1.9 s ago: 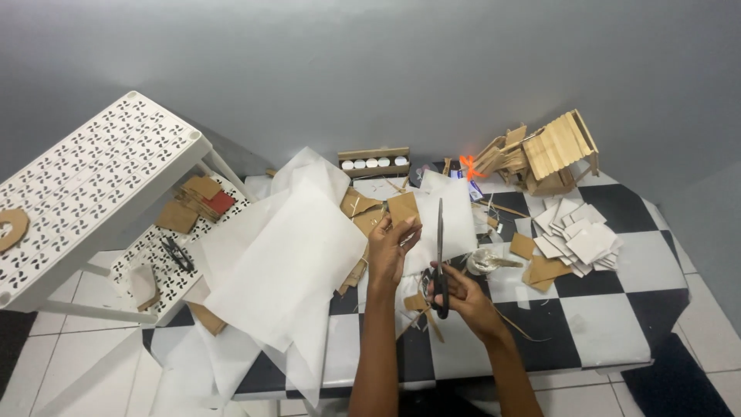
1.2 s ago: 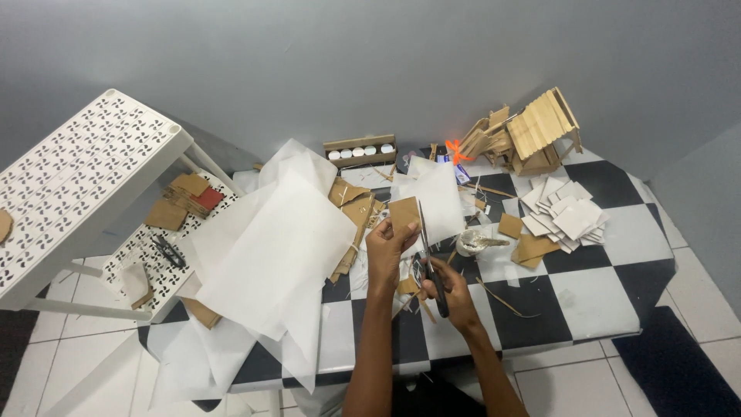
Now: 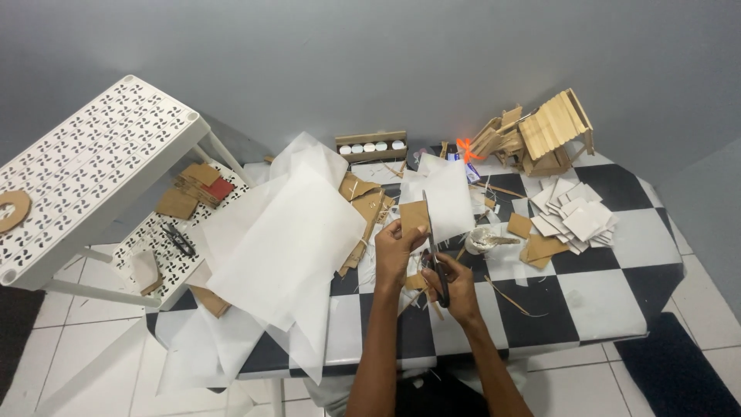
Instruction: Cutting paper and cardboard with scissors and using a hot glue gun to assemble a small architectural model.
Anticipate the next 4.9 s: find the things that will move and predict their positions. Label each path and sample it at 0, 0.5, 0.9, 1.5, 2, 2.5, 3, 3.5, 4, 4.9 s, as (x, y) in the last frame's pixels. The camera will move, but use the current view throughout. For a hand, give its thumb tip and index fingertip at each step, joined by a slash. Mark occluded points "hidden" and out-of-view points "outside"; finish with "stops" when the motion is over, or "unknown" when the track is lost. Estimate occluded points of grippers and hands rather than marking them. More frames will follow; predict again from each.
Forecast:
brown and white cardboard square: (415, 217) (404, 212) (395, 215) (401, 212) (403, 212) (409, 216) (415, 216) (399, 215) (408, 219) (414, 220)
left hand: (426, 226)/(418, 215) (409, 215)/(403, 208) (407, 214)/(393, 207) (414, 211)/(398, 204) (418, 210)/(402, 206) (423, 216)/(408, 209) (427, 215)/(413, 209) (410, 212)/(394, 205) (419, 216)/(402, 211) (428, 218)/(409, 210)

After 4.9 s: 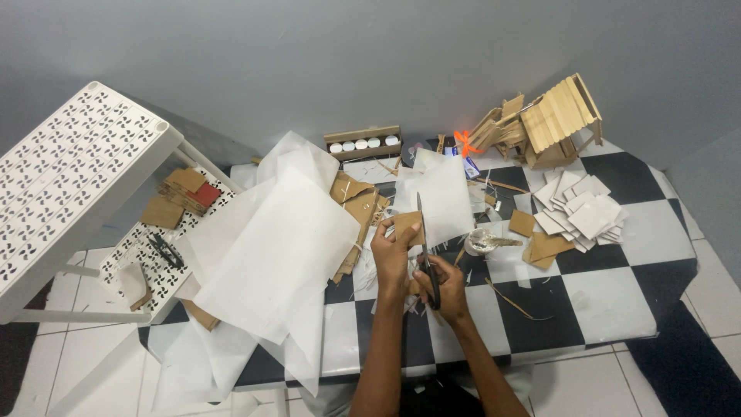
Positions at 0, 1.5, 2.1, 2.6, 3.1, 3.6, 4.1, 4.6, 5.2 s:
left hand: (421, 227)/(402, 216) (404, 221)/(383, 213) (409, 221)/(385, 210) (404, 221)/(387, 213) (394, 222)/(381, 219) (409, 226)/(391, 213) (410, 227)/(392, 213) (410, 228)/(392, 214) (401, 225)/(390, 214)
right hand: (414, 274)/(416, 261) (413, 281)/(412, 264) (413, 280)/(414, 264) (415, 272)/(418, 258) (414, 273)/(414, 257) (410, 278)/(408, 262) (410, 278)/(409, 263) (408, 273)/(409, 258) (415, 264)/(426, 244)

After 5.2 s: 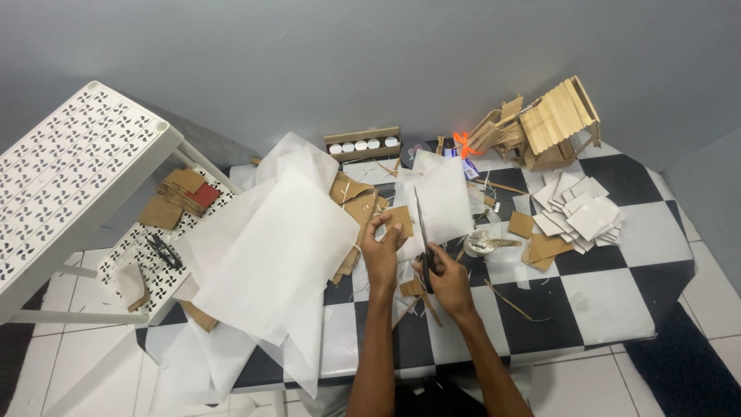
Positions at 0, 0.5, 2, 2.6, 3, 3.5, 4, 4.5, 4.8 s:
brown and white cardboard square: (398, 222) (402, 222) (462, 229) (580, 217) (597, 210) stops
red and brown cardboard square: (521, 225) (521, 225) (521, 225) (521, 225) (521, 225) (521, 225) (521, 225) (519, 223) (526, 203)
left hand: (400, 226)/(389, 215) (405, 226)/(396, 220) (456, 227)/(439, 204) (526, 213)/(530, 204) (506, 215)/(512, 211) (417, 259)/(410, 242) (412, 255)/(400, 238) (405, 252)/(397, 237) (405, 246)/(397, 232)
right hand: (414, 265)/(425, 244) (430, 256)/(433, 240) (473, 237)/(471, 232) (578, 232)/(584, 230) (586, 231)/(607, 221) (529, 246)/(528, 235) (496, 249)/(491, 233) (502, 218)/(497, 214) (536, 187)/(540, 175)

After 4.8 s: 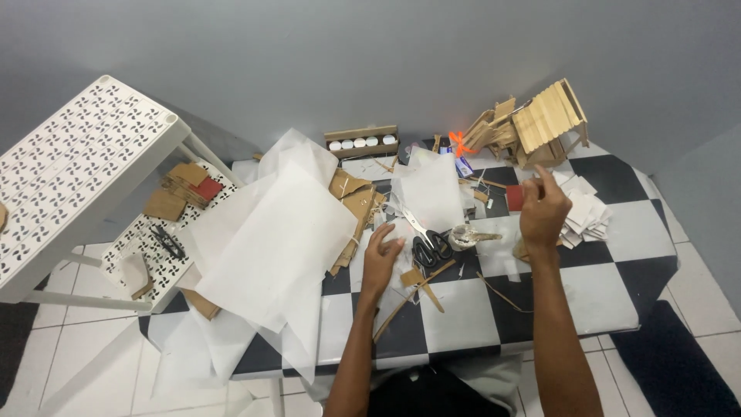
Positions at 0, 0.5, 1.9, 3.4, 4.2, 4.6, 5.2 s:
red and brown cardboard square: (516, 197) (426, 206) (387, 218) (401, 212) (410, 214) stops
small translucent white paper sheet: (432, 193) (432, 193) (398, 198) (424, 192) (428, 198) stops
left hand: (401, 237)/(393, 225) (404, 224)/(401, 205) (386, 216)/(375, 205) (401, 215)/(375, 198) (389, 211)/(392, 209) (406, 218)/(392, 204) (408, 224)/(399, 208)
right hand: (526, 181)/(530, 170) (441, 208)/(448, 192) (406, 215)/(410, 200) (410, 212)/(415, 188) (417, 210)/(419, 199) (411, 217)/(423, 197) (409, 222)/(424, 189)

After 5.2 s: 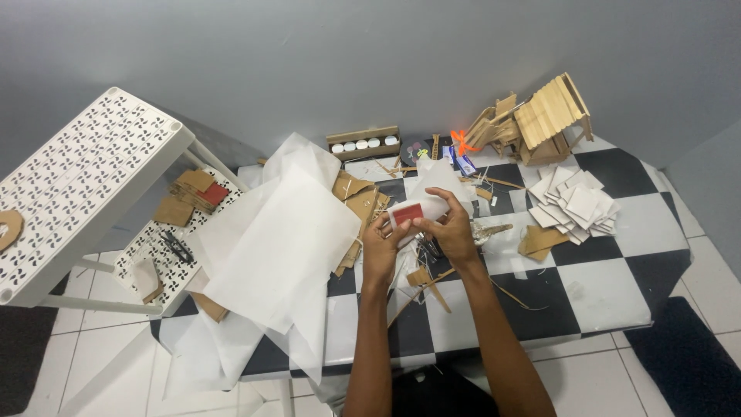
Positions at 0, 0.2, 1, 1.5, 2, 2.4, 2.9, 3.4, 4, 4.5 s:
red and brown cardboard square: (409, 217) (407, 217) (403, 217) (405, 218) (402, 216) (400, 215) (386, 160) (369, 191) (384, 206) (394, 214)
small translucent white paper sheet: (428, 199) (428, 199) (427, 197) (428, 198) (429, 196) (430, 194) (429, 184) (411, 189) (412, 195) (418, 198)
left hand: (410, 223)/(402, 207) (410, 224)/(402, 208) (409, 226)/(400, 207) (408, 221)/(400, 207) (411, 220)/(398, 205) (408, 218)/(394, 201) (393, 165)/(381, 145) (377, 191)/(362, 179) (391, 208)/(377, 193) (404, 217)/(389, 200)
right hand: (411, 221)/(426, 188) (413, 223)/(427, 190) (415, 221)/(425, 192) (415, 219)/(426, 190) (413, 217)/(427, 189) (420, 215)/(430, 189) (431, 244)/(434, 228) (426, 277)/(427, 252) (417, 278)/(416, 258) (414, 276)/(415, 255)

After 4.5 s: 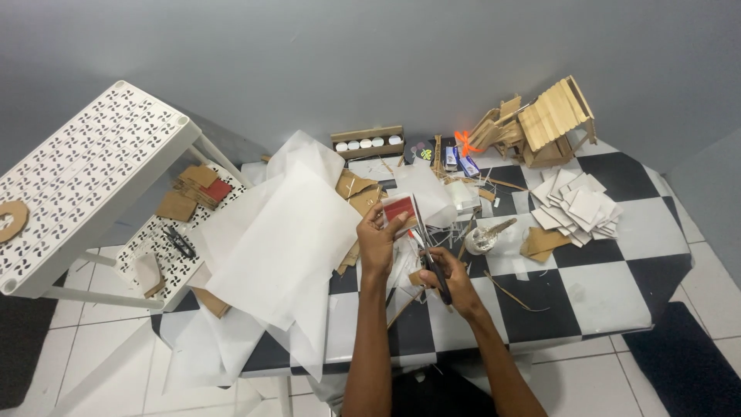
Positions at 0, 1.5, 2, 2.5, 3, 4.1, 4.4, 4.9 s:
black-handled scissors: (428, 251) (429, 245) (429, 243) (438, 234) (439, 197) (455, 206) (456, 206) (449, 207)
red and brown cardboard square: (399, 212) (405, 219) (406, 220) (404, 222) (416, 230) (423, 222) (422, 221) (407, 213)
left hand: (410, 215)/(395, 198) (412, 221)/(398, 204) (414, 222)/(399, 206) (412, 226)/(398, 207) (419, 238)/(418, 209) (422, 224)/(410, 213) (424, 226)/(421, 213) (410, 219)/(402, 204)
right hand: (417, 274)/(419, 253) (420, 269)/(423, 254) (420, 269)/(424, 256) (425, 253)/(429, 240) (423, 229)/(432, 196) (431, 224)/(449, 205) (431, 223)/(450, 205) (431, 223)/(441, 209)

